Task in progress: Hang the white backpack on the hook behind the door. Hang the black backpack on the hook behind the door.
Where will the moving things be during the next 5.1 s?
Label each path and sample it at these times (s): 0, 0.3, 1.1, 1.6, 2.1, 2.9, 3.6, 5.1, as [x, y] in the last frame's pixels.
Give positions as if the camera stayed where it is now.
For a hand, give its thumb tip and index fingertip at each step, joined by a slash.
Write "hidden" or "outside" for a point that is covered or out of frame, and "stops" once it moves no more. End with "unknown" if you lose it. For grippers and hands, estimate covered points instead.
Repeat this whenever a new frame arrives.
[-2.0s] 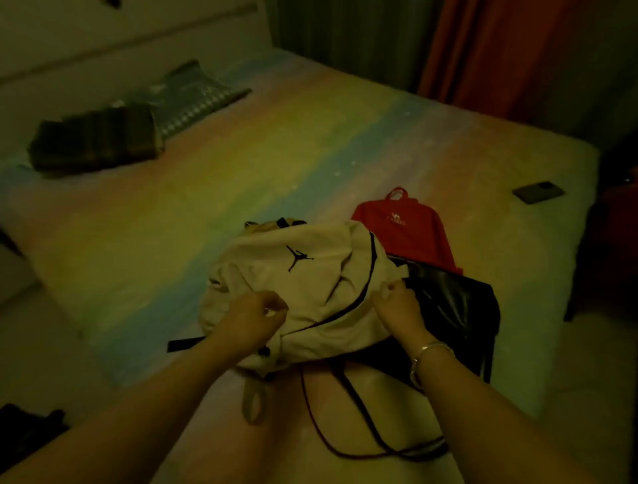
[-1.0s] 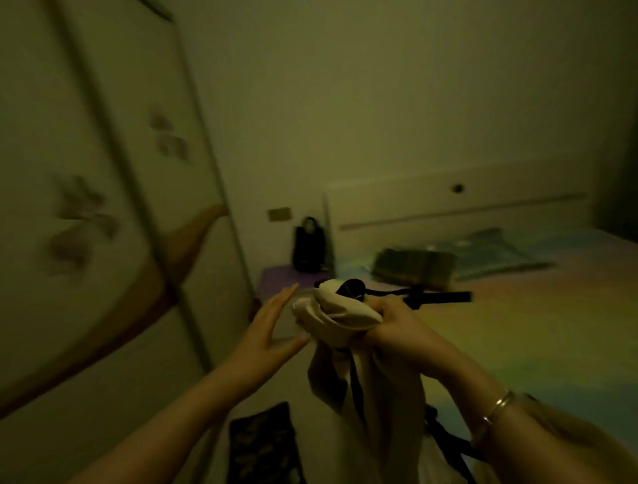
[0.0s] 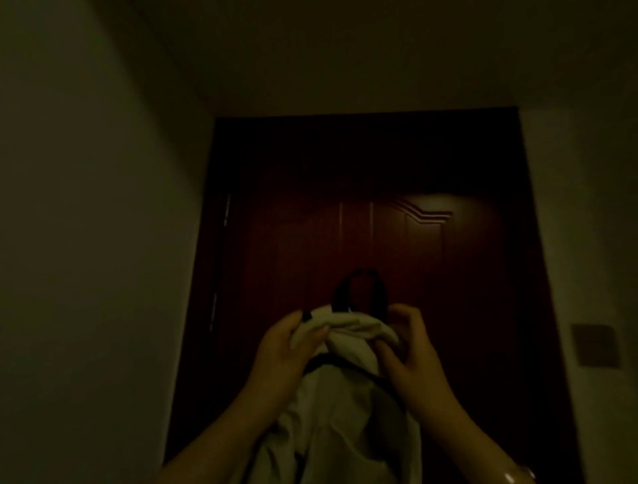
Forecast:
white backpack with black zipper: [344, 414] [290, 320] [300, 261] [311, 286] [290, 290] stops
left hand: [329, 331]/[336, 325] [289, 235]/[281, 231] [285, 209]/[280, 217] [290, 227]/[289, 222] [399, 460]/[398, 466] unknown
right hand: [368, 336]/[381, 308] [327, 238]/[325, 225] [310, 210]/[310, 196] [330, 231]/[326, 218] outside unknown

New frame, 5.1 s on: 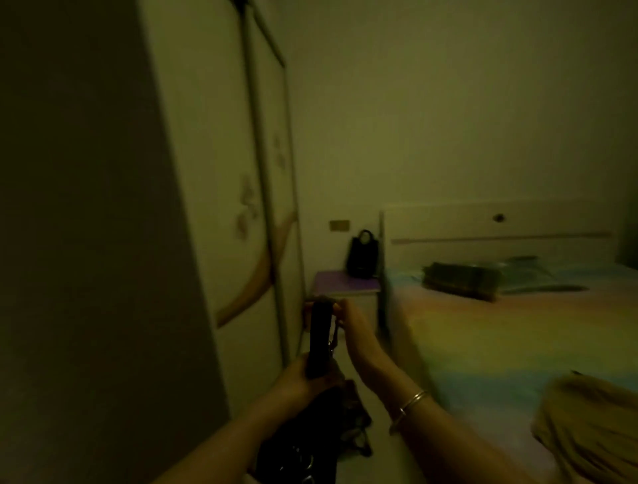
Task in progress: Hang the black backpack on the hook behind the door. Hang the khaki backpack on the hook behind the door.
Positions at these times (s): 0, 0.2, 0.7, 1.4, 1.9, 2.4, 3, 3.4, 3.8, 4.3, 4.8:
black leather bag: [299, 444] [152, 444] outside hidden hidden hidden hidden hidden hidden hidden hidden
left hand: [329, 378]/[329, 375] [171, 340]/[169, 342] outside unknown
right hand: [329, 305]/[316, 315] [209, 302]/[187, 303] outside unknown

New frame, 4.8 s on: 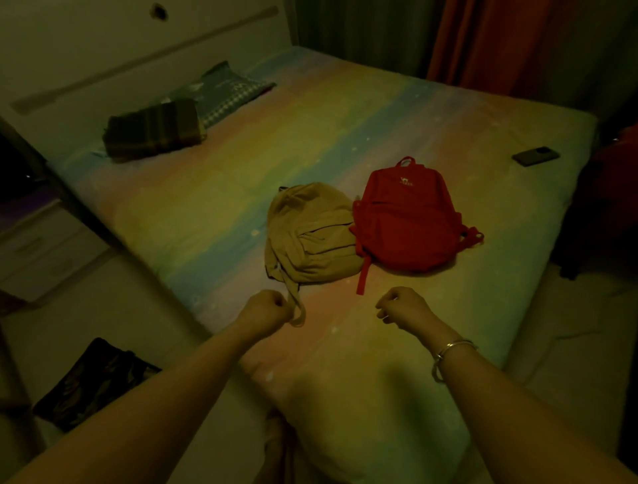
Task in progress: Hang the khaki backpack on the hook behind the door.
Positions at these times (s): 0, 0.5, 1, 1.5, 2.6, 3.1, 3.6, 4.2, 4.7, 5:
khaki backpack: [313, 234] [310, 230] [314, 241] [294, 211] hidden hidden hidden hidden hidden hidden
left hand: [288, 303]/[289, 312] [279, 232]/[272, 230] [286, 208]/[274, 215] [278, 174]/[286, 167] unknown
right hand: [379, 300]/[377, 305] [332, 236]/[333, 238] [331, 236]/[342, 233] [339, 172]/[345, 171] unknown

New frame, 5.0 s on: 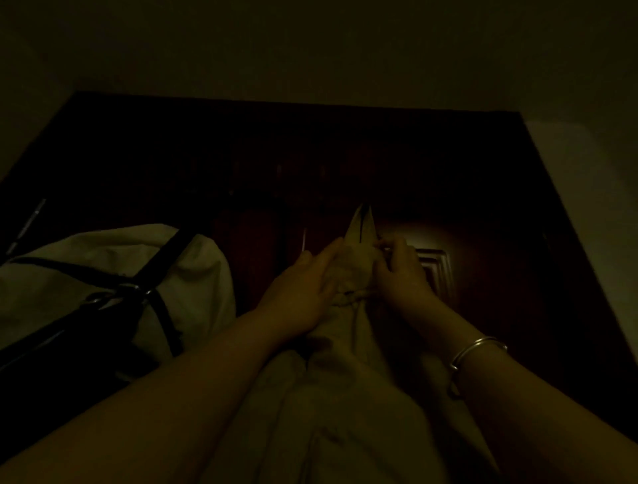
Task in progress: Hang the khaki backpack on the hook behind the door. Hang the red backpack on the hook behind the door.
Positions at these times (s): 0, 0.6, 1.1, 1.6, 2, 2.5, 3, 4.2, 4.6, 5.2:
khaki backpack: [349, 384] [310, 308] stops

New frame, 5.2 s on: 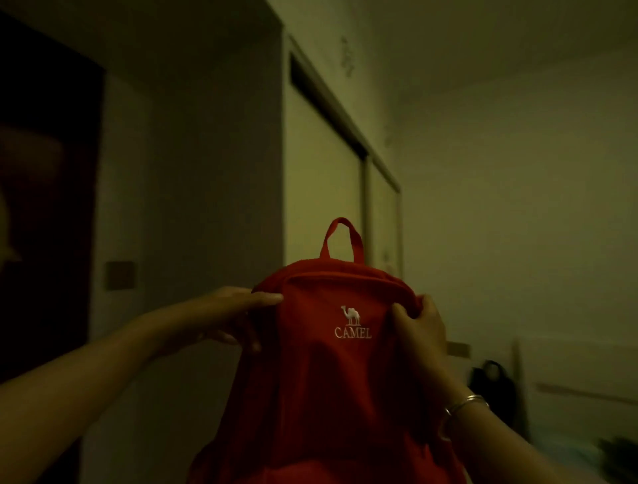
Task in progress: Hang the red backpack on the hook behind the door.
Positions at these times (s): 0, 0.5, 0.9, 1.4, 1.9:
red Camel backpack: [334, 384] outside outside outside outside
left hand: [261, 304]/[254, 322] outside outside outside outside
right hand: [375, 300]/[379, 304] [63, 254]/[86, 247] [45, 193]/[62, 172] [53, 161]/[48, 145] [40, 186]/[47, 169]

